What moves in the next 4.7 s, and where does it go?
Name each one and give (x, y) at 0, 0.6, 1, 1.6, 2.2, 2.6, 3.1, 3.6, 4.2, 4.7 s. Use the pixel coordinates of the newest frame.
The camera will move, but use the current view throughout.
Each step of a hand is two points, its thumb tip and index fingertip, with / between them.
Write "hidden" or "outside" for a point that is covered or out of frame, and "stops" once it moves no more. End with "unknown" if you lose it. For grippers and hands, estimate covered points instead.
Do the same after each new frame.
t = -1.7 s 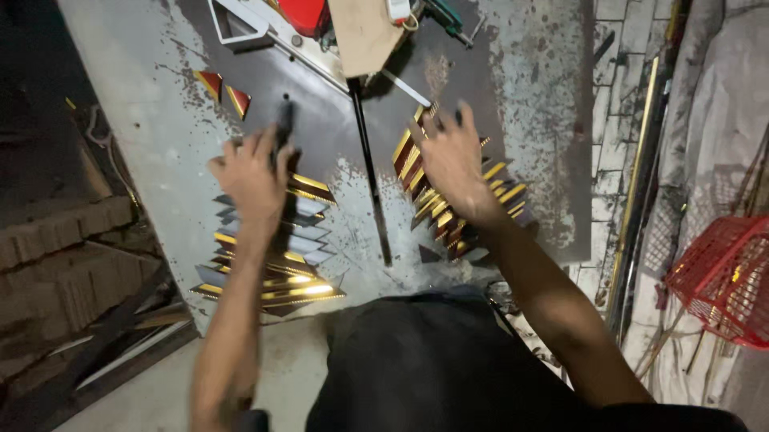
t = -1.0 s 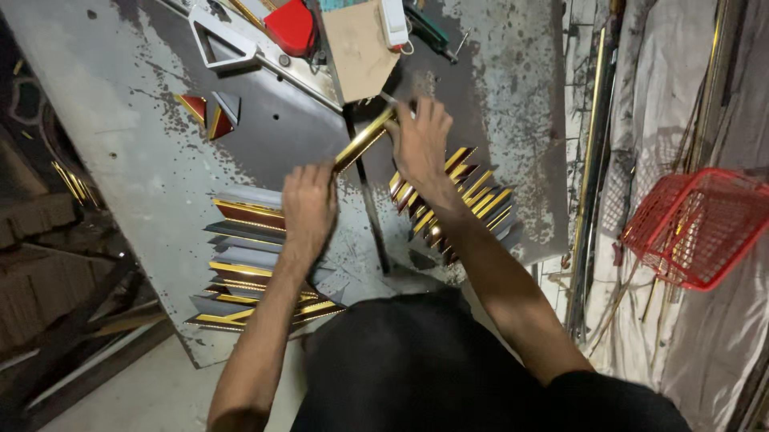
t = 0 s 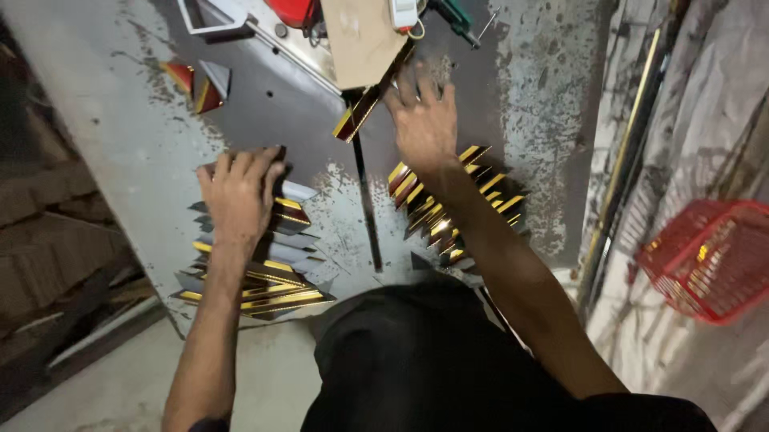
bundle of gold-trimmed frame strips: (461, 205) (461, 205) (461, 205) (461, 205) (461, 205) (461, 205) (461, 205) (461, 205) (461, 205) (441, 182)
red and gold frame strip: (370, 96) (417, 151) hidden hidden hidden hidden hidden hidden hidden hidden
red and gold frame strip: (282, 190) (337, 205) (372, 170) (371, 136) (414, 82) (415, 126) hidden hidden hidden hidden
red and gold frame strip: (279, 210) (279, 210) (279, 210) (279, 210) (279, 210) (256, 174) (361, 142) (366, 137) (402, 76) hidden
left hand: (279, 170)/(272, 154) (317, 202)/(311, 180) (348, 204)/(347, 189) (332, 174)/(329, 167) (261, 103)/(246, 79) (251, 170)/(256, 158) (334, 180)/(326, 162) (339, 169)/(327, 161) (244, 127)/(224, 112) (432, 186)/(397, 116)
right hand: (403, 115)/(389, 85) (371, 211)/(366, 175) (393, 143)/(398, 123) (398, 153)/(393, 119) (409, 106)/(399, 71) (409, 159)/(406, 125) (380, 131)/(391, 109) (402, 147)/(389, 113) (413, 109)/(396, 60) (496, 249)/(528, 250)

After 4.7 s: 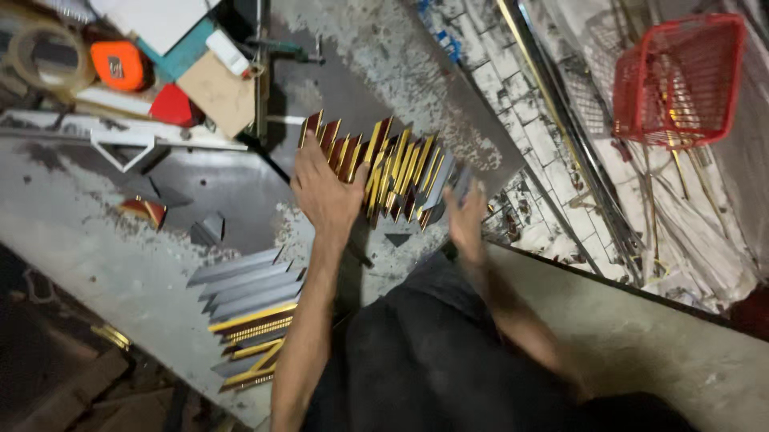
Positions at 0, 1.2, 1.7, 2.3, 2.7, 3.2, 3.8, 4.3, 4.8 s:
bundle of gold-trimmed frame strips: (387, 172) (392, 188) (407, 194) (423, 207) (421, 208) (431, 211) (428, 204) (435, 191) (436, 185)
left hand: (363, 165)/(307, 135) (411, 198)/(350, 193) (426, 217)/(384, 192) (400, 214)/(394, 218) (436, 227)/(394, 213) (455, 229)/(391, 201) (454, 226)/(386, 191) (464, 225)/(405, 179) (462, 225)/(403, 178)
right hand: (447, 182)/(476, 171) (411, 210)/(415, 190) (404, 220)/(405, 175) (422, 227)/(412, 185) (427, 244)/(415, 188) (442, 246)/(429, 186) (435, 237)/(414, 173) (443, 231)/(423, 164) (437, 227)/(424, 159)

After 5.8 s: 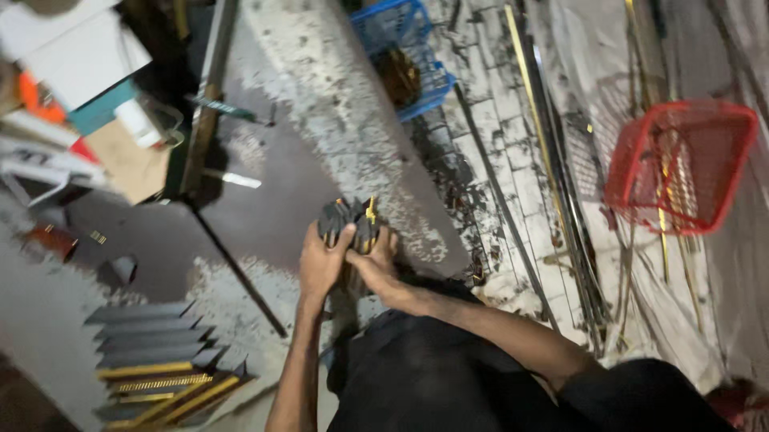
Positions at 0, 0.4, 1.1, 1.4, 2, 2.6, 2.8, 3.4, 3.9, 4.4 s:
red and gold frame strip: hidden hidden hidden hidden (120, 314) (120, 314) (120, 314) (120, 314) (120, 314) (144, 302)
left hand: (354, 229)/(327, 220) (352, 223)/(302, 206) (339, 223)/(293, 205) (328, 230)/(291, 209) (170, 399)/(128, 419) (204, 357)/(167, 355) (153, 353)/(104, 360) (160, 249)/(131, 213) outside (152, 293)/(143, 284)
right hand: (344, 249)/(376, 224) (367, 240)/(405, 225) (379, 240)/(400, 234) (408, 245)/(425, 237) (445, 229)/(455, 219) (298, 313)/(294, 306) (324, 303)/(320, 299) (358, 284)/(357, 287) (357, 291)/(353, 289) (332, 294)/(328, 290)

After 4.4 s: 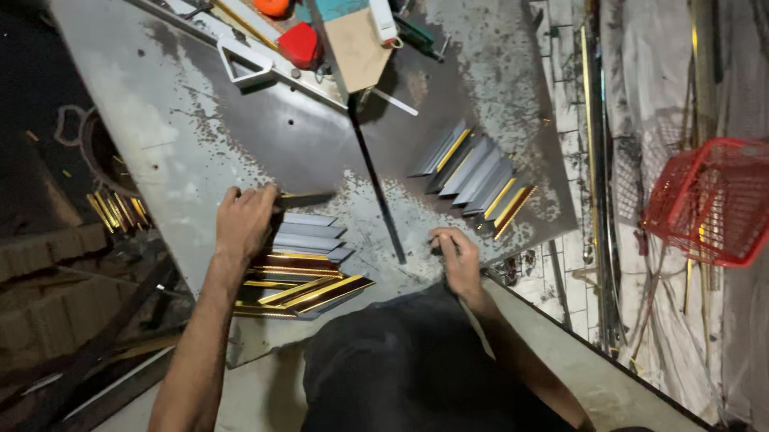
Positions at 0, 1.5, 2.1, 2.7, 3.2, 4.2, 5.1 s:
red and gold frame strip: (294, 199) (361, 120) (433, 194) (474, 281) (474, 281) (474, 281) hidden
red and gold frame strip: hidden (270, 225) (311, 257) (405, 293) (403, 282) (444, 212) hidden
red and gold frame strip: hidden hidden hidden (320, 335) (320, 335) (335, 273) (404, 244)
left hand: (279, 202)/(274, 192) (339, 169)/(335, 167) (306, 262)/(297, 239) (393, 290)/(393, 278) (378, 319)/(373, 310) (328, 281)/(324, 260) (384, 276)/(379, 267)
right hand: (442, 236)/(434, 233) (400, 140)/(382, 122) (440, 195)/(424, 176) (415, 274)/(407, 266) (416, 281)/(417, 260) (453, 215)/(438, 195) (414, 243)/(419, 223)

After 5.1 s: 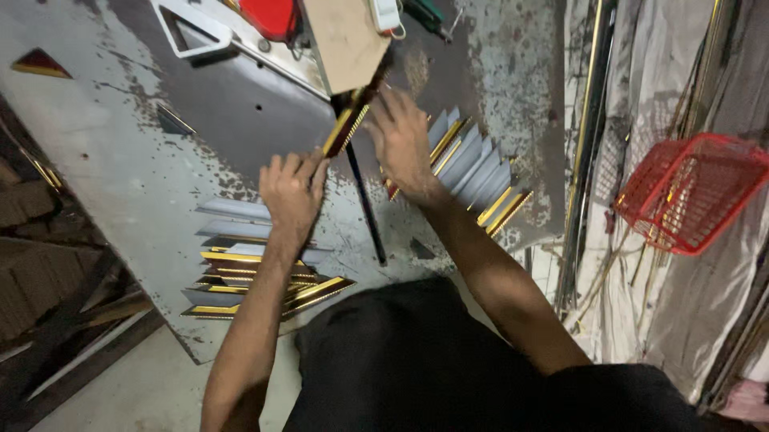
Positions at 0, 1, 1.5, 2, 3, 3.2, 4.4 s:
red and gold frame strip: (350, 120) (392, 61) (406, 116) hidden hidden hidden hidden
red and gold frame strip: (237, 210) (237, 210) (352, 192) (355, 117) (392, 52) (393, 64) hidden
red and gold frame strip: hidden hidden (246, 220) (246, 220) (246, 220) (265, 183) (363, 99)
red and gold triangular offcut: hidden (210, 38) (182, 92) stops
left hand: (325, 159)/(319, 147) (240, 134)/(222, 99) (336, 185)/(341, 190) (325, 162)/(320, 157) (248, 140)/(219, 110) (254, 181)/(253, 159) (334, 138)/(323, 137)
right hand: (364, 124)/(371, 98) (413, 63)/(399, 35) (366, 195)/(359, 178) (365, 127)/(366, 98) (405, 65)/(393, 38) (408, 80)/(394, 44) (392, 121)/(380, 91)

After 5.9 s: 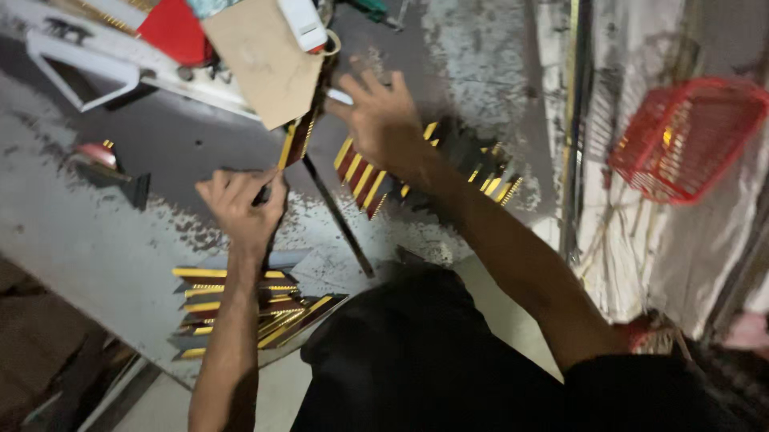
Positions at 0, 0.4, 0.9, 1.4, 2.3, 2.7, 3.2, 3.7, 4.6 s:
bundle of gold-trimmed frame strips: (469, 166) (469, 166) (469, 166) (469, 166) (469, 166) (469, 166) (469, 166) (469, 166) (446, 201)
red and gold frame strip: (303, 124) (298, 48) (347, 155) (347, 155) (347, 155) hidden hidden hidden hidden
red and gold frame strip: hidden hidden (255, 250) (275, 269) (286, 259) (330, 213) (307, 154) (304, 142) (327, 114)
red and gold triangular offcut: hidden (174, 114) (140, 212) stops
left hand: (278, 174)/(274, 172) (186, 133)/(167, 129) (239, 240)/(243, 219) (267, 261)/(264, 239) (277, 261)/(275, 248) (323, 241)/(312, 219) (287, 199)/(280, 193) (280, 181)/(277, 179) (362, 162)/(301, 119)
right hand: (348, 123)/(326, 101) (321, 52)/(302, 33) (349, 136)/(332, 117) (381, 188)/(373, 165) (368, 240)/(360, 212) (353, 182)/(347, 182) (333, 166)/(327, 128) (350, 125)/(322, 102) (501, 173)/(539, 161)

